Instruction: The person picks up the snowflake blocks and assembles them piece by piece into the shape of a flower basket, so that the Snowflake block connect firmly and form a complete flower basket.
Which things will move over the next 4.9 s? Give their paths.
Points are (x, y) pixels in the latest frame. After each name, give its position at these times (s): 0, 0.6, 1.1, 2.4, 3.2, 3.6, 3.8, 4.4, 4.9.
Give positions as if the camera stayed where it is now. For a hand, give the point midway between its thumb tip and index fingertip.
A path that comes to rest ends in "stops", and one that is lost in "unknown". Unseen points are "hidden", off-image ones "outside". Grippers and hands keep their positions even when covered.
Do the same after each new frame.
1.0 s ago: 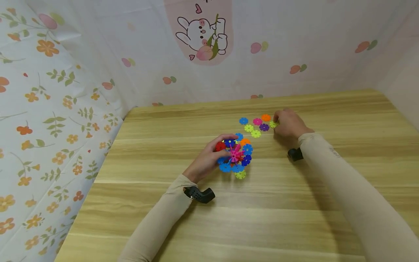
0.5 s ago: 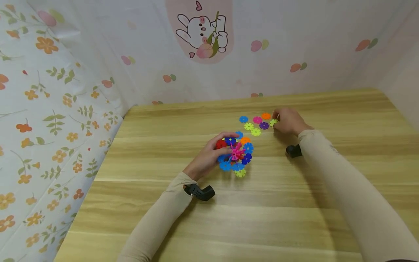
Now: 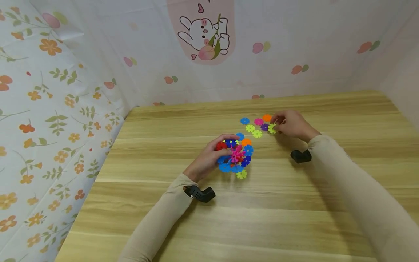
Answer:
multicolored snowflake block basket assembly: (235, 156) (235, 156) (235, 156) (234, 158) (245, 127) (234, 139) (231, 146) (235, 149) (227, 146)
yellow-green snowflake block: (272, 128) (255, 137) (244, 141) (242, 147) (260, 121) (248, 137) (241, 146) (249, 152) (241, 146)
left hand: (239, 144) (240, 144) (240, 143) (238, 144) (226, 134) (231, 129) (230, 133) (233, 133) (227, 132)
right hand: (275, 127) (258, 133) (247, 137) (243, 146) (260, 122) (249, 137) (247, 148) (253, 155) (246, 173)

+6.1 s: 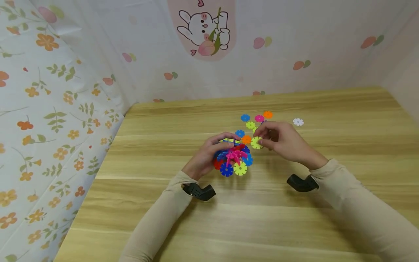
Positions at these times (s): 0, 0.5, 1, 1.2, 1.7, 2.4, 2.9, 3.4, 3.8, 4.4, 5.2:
yellow-green snowflake block: (240, 169) (235, 177) (234, 181) (235, 179) (236, 180) (230, 163) (222, 162) (221, 166) (218, 166) stops
yellow-green snowflake block: (257, 143) (242, 141) (241, 144) (241, 143) (242, 147) (249, 139) (247, 146) (251, 155) (248, 157) stops
yellow-green snowflake block: (258, 131) (258, 131) (258, 131) (258, 131) (258, 131) (258, 131) (258, 131) (256, 131) (254, 130) (253, 134) (246, 140)
left hand: (239, 141) (240, 147) (240, 150) (240, 150) (242, 150) (235, 134) (235, 138) (240, 145) (239, 146) (240, 146) (239, 139)
right hand: (259, 142) (245, 138) (243, 142) (243, 142) (242, 146) (253, 136) (254, 138) (259, 125) (259, 132) (256, 132) (249, 140)

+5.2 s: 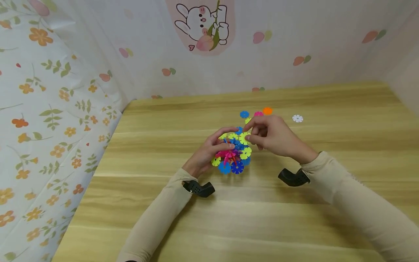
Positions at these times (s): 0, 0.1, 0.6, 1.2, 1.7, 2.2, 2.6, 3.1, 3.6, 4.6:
multicolored snowflake block basket assembly: (231, 155) (231, 155) (232, 154) (232, 153) (231, 154) (230, 151) (221, 154) (223, 153) (224, 153) (233, 141)
yellow-green snowflake block: (245, 153) (245, 152) (247, 151) (245, 152) (244, 151) (240, 146) (223, 150) (226, 152) (229, 155) (237, 142)
yellow-green snowflake block: (245, 138) (245, 138) (244, 140) (244, 141) (240, 139) (239, 134) (226, 137) (230, 139) (234, 140) (244, 131)
left hand: (238, 137) (237, 137) (238, 138) (239, 138) (237, 139) (235, 136) (226, 138) (228, 136) (231, 138) (226, 123)
right hand: (248, 137) (248, 138) (246, 139) (246, 140) (241, 137) (240, 129) (242, 139) (240, 142) (242, 144) (252, 135)

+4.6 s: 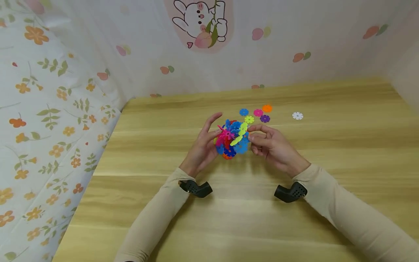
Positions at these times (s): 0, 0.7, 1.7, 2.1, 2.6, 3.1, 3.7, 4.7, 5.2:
multicolored snowflake block basket assembly: (232, 140) (226, 148) (227, 150) (227, 149) (227, 148) (230, 148) (226, 148) (227, 155) (229, 156)
yellow-green snowflake block: (236, 140) (226, 157) (229, 158) (228, 156) (231, 156) (234, 160) (231, 159) (227, 168) (226, 168)
yellow-green snowflake block: (244, 129) (235, 147) (239, 149) (239, 148) (241, 147) (244, 151) (239, 150) (239, 160) (239, 161)
yellow-green snowflake block: (249, 119) (249, 119) (251, 129) (251, 129) (240, 135) (241, 138) (236, 138) (240, 147) (242, 148)
left hand: (225, 122) (226, 135) (230, 135) (229, 135) (230, 134) (234, 136) (226, 134) (231, 139) (234, 139)
right hand: (251, 133) (255, 124) (256, 127) (255, 128) (245, 132) (245, 137) (248, 132) (251, 134) (240, 132)

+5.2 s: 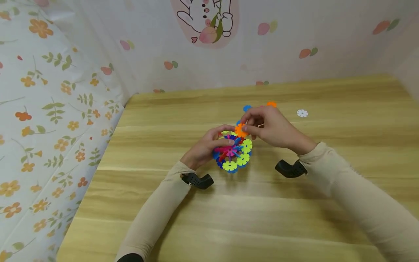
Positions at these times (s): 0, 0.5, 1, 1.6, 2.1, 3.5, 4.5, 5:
multicolored snowflake block basket assembly: (232, 153) (234, 153) (235, 150) (233, 142) (234, 147) (237, 148) (240, 150) (239, 152)
yellow-green snowflake block: (230, 165) (232, 166) (235, 164) (222, 147) (220, 149) (221, 149) (224, 153) (225, 155)
yellow-green snowflake block: (243, 159) (244, 158) (247, 158) (233, 150) (232, 155) (233, 155) (236, 159) (237, 162)
yellow-green snowflake block: (247, 146) (248, 145) (250, 145) (244, 144) (243, 149) (245, 151) (247, 155) (248, 159)
orange snowflake block: (241, 130) (240, 133) (242, 134) (247, 134) (251, 140) (254, 143) (257, 144) (256, 150)
orange snowflake block: (272, 105) (272, 105) (272, 105) (272, 105) (271, 106) (252, 124) (251, 133) (251, 138)
left hand: (238, 136) (239, 135) (239, 132) (231, 126) (233, 132) (236, 133) (238, 135) (239, 140)
right hand: (245, 130) (245, 132) (250, 133) (252, 130) (273, 108) (255, 121) (256, 132) (256, 137)

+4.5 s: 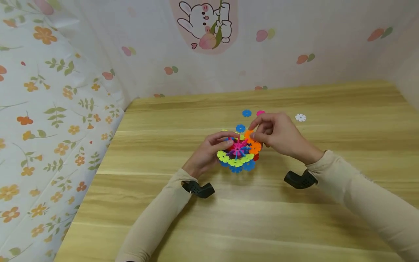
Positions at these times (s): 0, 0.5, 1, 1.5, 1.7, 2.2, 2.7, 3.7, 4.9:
yellow-green snowflake block: (247, 158) (248, 162) (242, 168) hidden hidden hidden hidden hidden hidden
orange snowflake block: (256, 147) (256, 152) (251, 162) (254, 161) (255, 160) (254, 165) (251, 165) (247, 161) (251, 159)
orange snowflake block: (250, 136) (250, 141) (251, 148) (252, 148) (253, 148) (255, 152) (254, 151) (254, 148) (257, 149)
white snowflake block: (301, 117) (301, 117) (301, 117) (300, 117) (300, 117) (298, 118) (297, 119) (251, 135) (251, 137)
right hand: (255, 135) (255, 140) (263, 129) (305, 114) (310, 117) (308, 119) (301, 119) (253, 133) (253, 137)

